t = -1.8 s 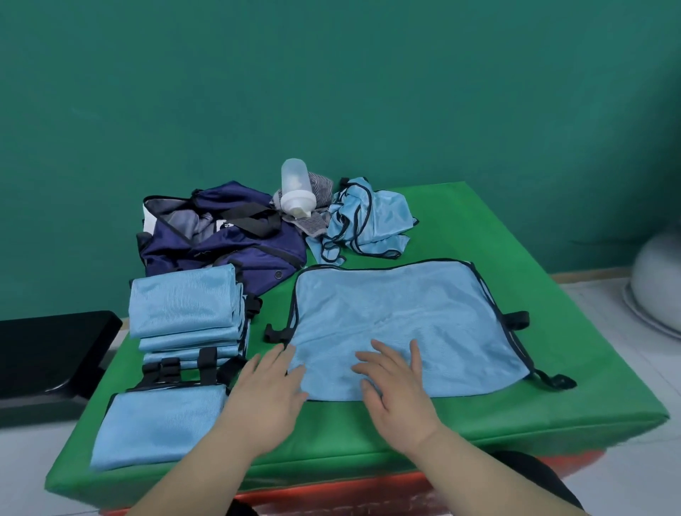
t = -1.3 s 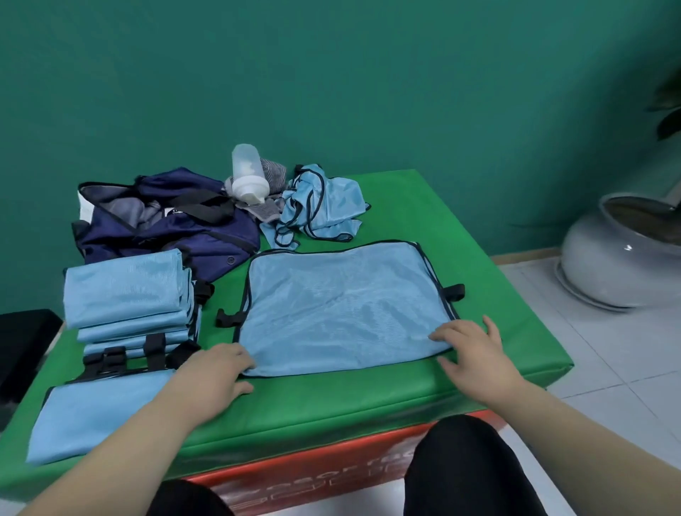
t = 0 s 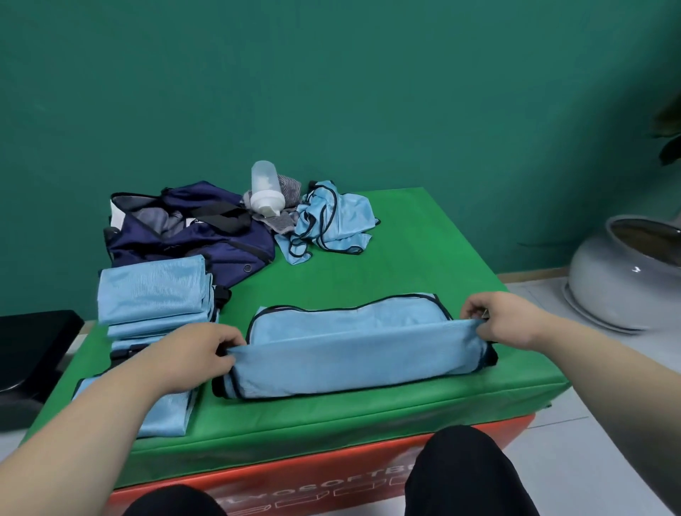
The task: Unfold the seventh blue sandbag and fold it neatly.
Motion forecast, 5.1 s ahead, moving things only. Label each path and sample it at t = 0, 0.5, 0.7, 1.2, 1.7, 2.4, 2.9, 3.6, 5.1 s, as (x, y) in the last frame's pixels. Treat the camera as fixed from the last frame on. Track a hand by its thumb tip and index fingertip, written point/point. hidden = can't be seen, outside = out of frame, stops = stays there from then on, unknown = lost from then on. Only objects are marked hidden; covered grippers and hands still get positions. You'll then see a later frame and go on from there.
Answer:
light blue sandbag with black trim: (356, 351) (352, 333) (356, 331) (356, 333) (347, 332) (356, 320) (324, 333) (319, 241) (349, 321)
left hand: (229, 359)/(240, 360) (255, 303)/(258, 288) (298, 327)/(295, 311) (294, 341)/(285, 313) (276, 362)/(270, 353) (264, 371)/(255, 364) (247, 347)/(253, 331) (259, 172)/(259, 134) (305, 336)/(329, 304)
right hand: (485, 332)/(467, 325) (447, 295)/(433, 280) (411, 309)/(405, 298) (417, 329)/(418, 298) (366, 325)/(360, 298) (272, 316)/(256, 322) (285, 292)/(270, 293) (353, 156)/(340, 128) (397, 323)/(389, 308)

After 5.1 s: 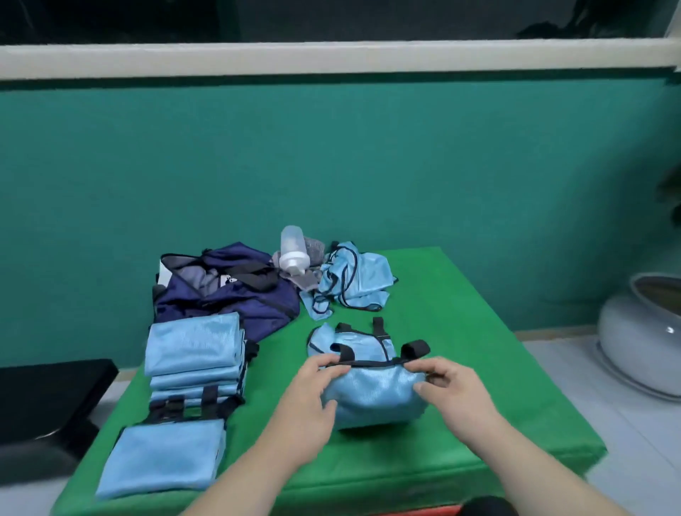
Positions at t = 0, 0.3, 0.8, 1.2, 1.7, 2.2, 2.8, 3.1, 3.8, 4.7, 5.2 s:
light blue sandbag with black trim: (370, 383) (371, 414) (367, 411) (364, 414) (359, 418) (375, 419) (375, 422) (371, 413) (367, 400) stops
left hand: (330, 397)/(352, 366) (328, 438)/(351, 406) (332, 431)/(341, 413) (304, 391)/(312, 388) (310, 400)/(314, 399) (311, 400)/(316, 401) (314, 392)/(317, 386) (335, 352)/(332, 344) (333, 337)/(334, 340) (343, 343)/(339, 346) (339, 339)/(336, 349)
right hand: (416, 387)/(408, 371) (414, 420)/(404, 404) (407, 421)/(406, 412) (339, 362)/(337, 353) (312, 354)/(317, 346) (390, 367)/(392, 367) (376, 347)/(381, 337) (377, 350)/(380, 337) (386, 352)/(384, 336) (386, 354)/(387, 333) (389, 341)/(387, 336)

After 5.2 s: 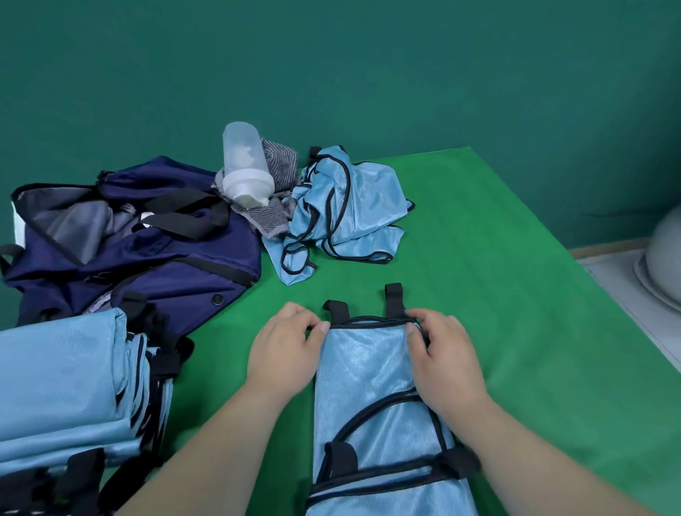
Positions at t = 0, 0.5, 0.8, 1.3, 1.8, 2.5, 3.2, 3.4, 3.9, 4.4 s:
light blue sandbag with black trim: (380, 426) (379, 426) (379, 425) (377, 428) (378, 426) (379, 427) (390, 478) (391, 483) (388, 480) (392, 473)
left hand: (324, 317)/(321, 330) (313, 319)/(319, 329) (311, 315)/(319, 318) (310, 318)/(319, 318) (321, 319)/(320, 315) (326, 318)/(326, 322) (300, 421)/(309, 412) (331, 501)/(326, 474) (348, 498)/(349, 496) (330, 434)/(320, 430)
right hand: (409, 322)/(405, 308) (416, 321)/(411, 319) (415, 323)/(407, 317) (411, 324)/(404, 321) (414, 325)/(410, 332) (403, 341)/(391, 314) (459, 385)/(442, 372) (445, 460)/(432, 415) (422, 485)/(418, 467) (425, 439)/(435, 420)

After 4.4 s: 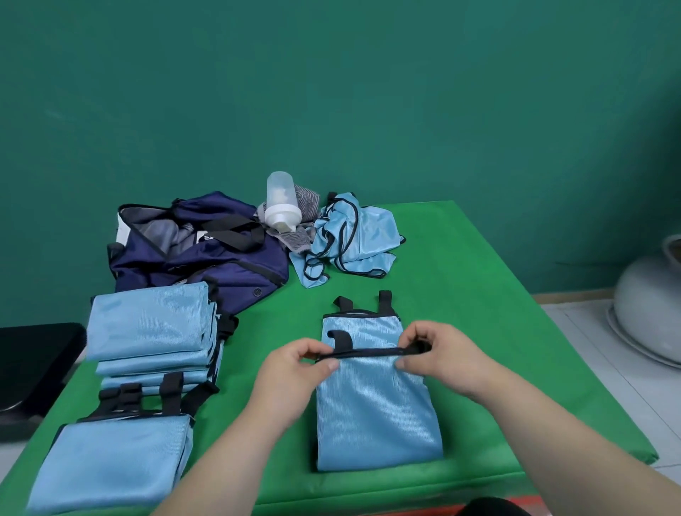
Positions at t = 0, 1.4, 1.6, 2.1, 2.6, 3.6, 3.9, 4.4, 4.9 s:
light blue sandbag with black trim: (375, 392) (371, 379) (374, 381) (373, 383) (374, 383) (368, 377) stops
left hand: (337, 362)/(332, 356) (329, 316)/(332, 305) (364, 351)/(363, 335) (367, 358)/(363, 326) (367, 357)/(358, 317) (366, 408)/(353, 333) (362, 432)/(357, 347) (357, 423)/(354, 379) (347, 445)/(346, 405)
right hand: (396, 369)/(403, 357) (389, 315)/(394, 293) (392, 307)/(398, 290) (376, 317)/(383, 308) (376, 323)/(381, 295) (373, 393)/(376, 334) (376, 396)/(373, 328) (386, 417)/(378, 366) (409, 420)/(401, 407)

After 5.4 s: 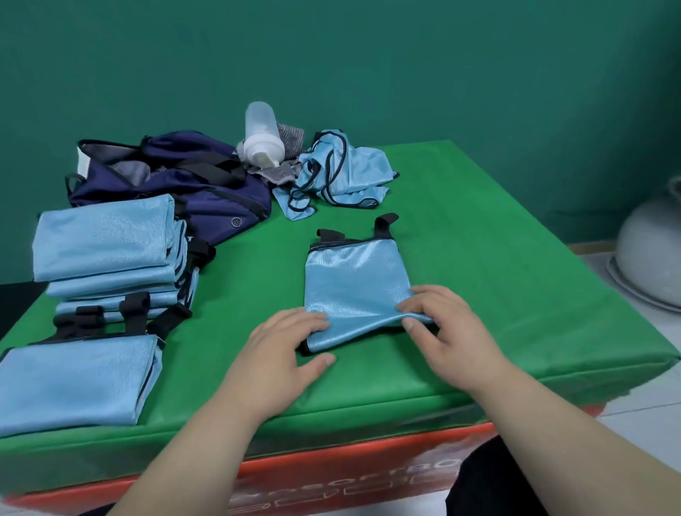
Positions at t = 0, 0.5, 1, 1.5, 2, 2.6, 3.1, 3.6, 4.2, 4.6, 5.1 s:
light blue sandbag with black trim: (359, 293) (367, 299) (379, 315) (374, 316) (369, 321) (366, 323) (369, 323) (372, 325) (366, 320) (329, 330) (184, 332)
left hand: (336, 355)/(332, 323) (315, 348)/(321, 337) (331, 339)/(316, 325) (315, 308)/(301, 274) (310, 287)/(303, 265) (317, 313)/(321, 277) (308, 305)/(316, 279) (315, 307)/(319, 278) (305, 314)/(302, 275) (233, 350)/(231, 293) outside
right hand: (406, 317)/(399, 313) (401, 352)/(406, 332) (421, 329)/(419, 323) (392, 274)/(392, 264) (386, 271)/(398, 255) (370, 296)/(370, 268) (383, 286)/(373, 268) (388, 290)/(376, 272) (382, 293)/(379, 268) (349, 327)/(337, 289) (128, 344)/(106, 302)

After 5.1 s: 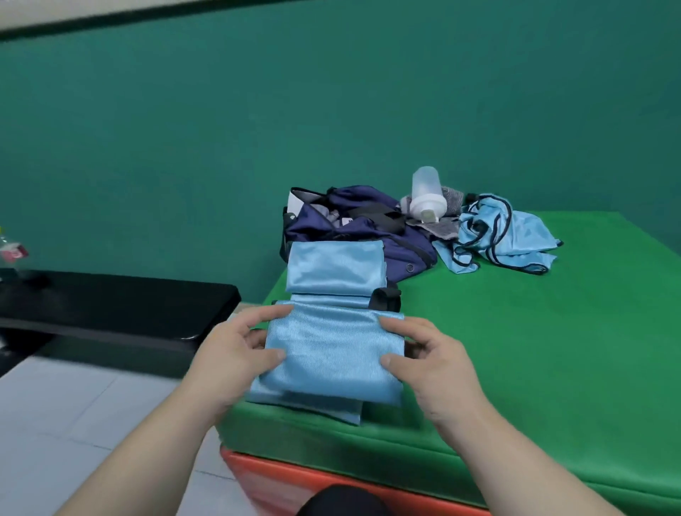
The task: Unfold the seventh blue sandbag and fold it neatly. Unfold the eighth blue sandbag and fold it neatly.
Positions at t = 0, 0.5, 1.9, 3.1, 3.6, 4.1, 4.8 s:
light blue sandbag with black trim: (335, 353) (319, 368) (271, 375) stops
light blue sandbag with black trim: (516, 237) (516, 237) (516, 237) (515, 247) (539, 275) (561, 303) (549, 312)
left hand: (284, 358)/(291, 313) (262, 359)/(278, 326) (468, 334)/(455, 300) (504, 312)/(493, 292) (515, 356)/(506, 324) (526, 376)/(514, 353) (523, 367)/(519, 376)
right hand: (378, 359)/(378, 324) (346, 371)/(344, 342) (485, 331)/(486, 303) (530, 308)/(527, 298) (562, 369)/(544, 365) (558, 418)/(545, 399) (573, 409)/(553, 401)

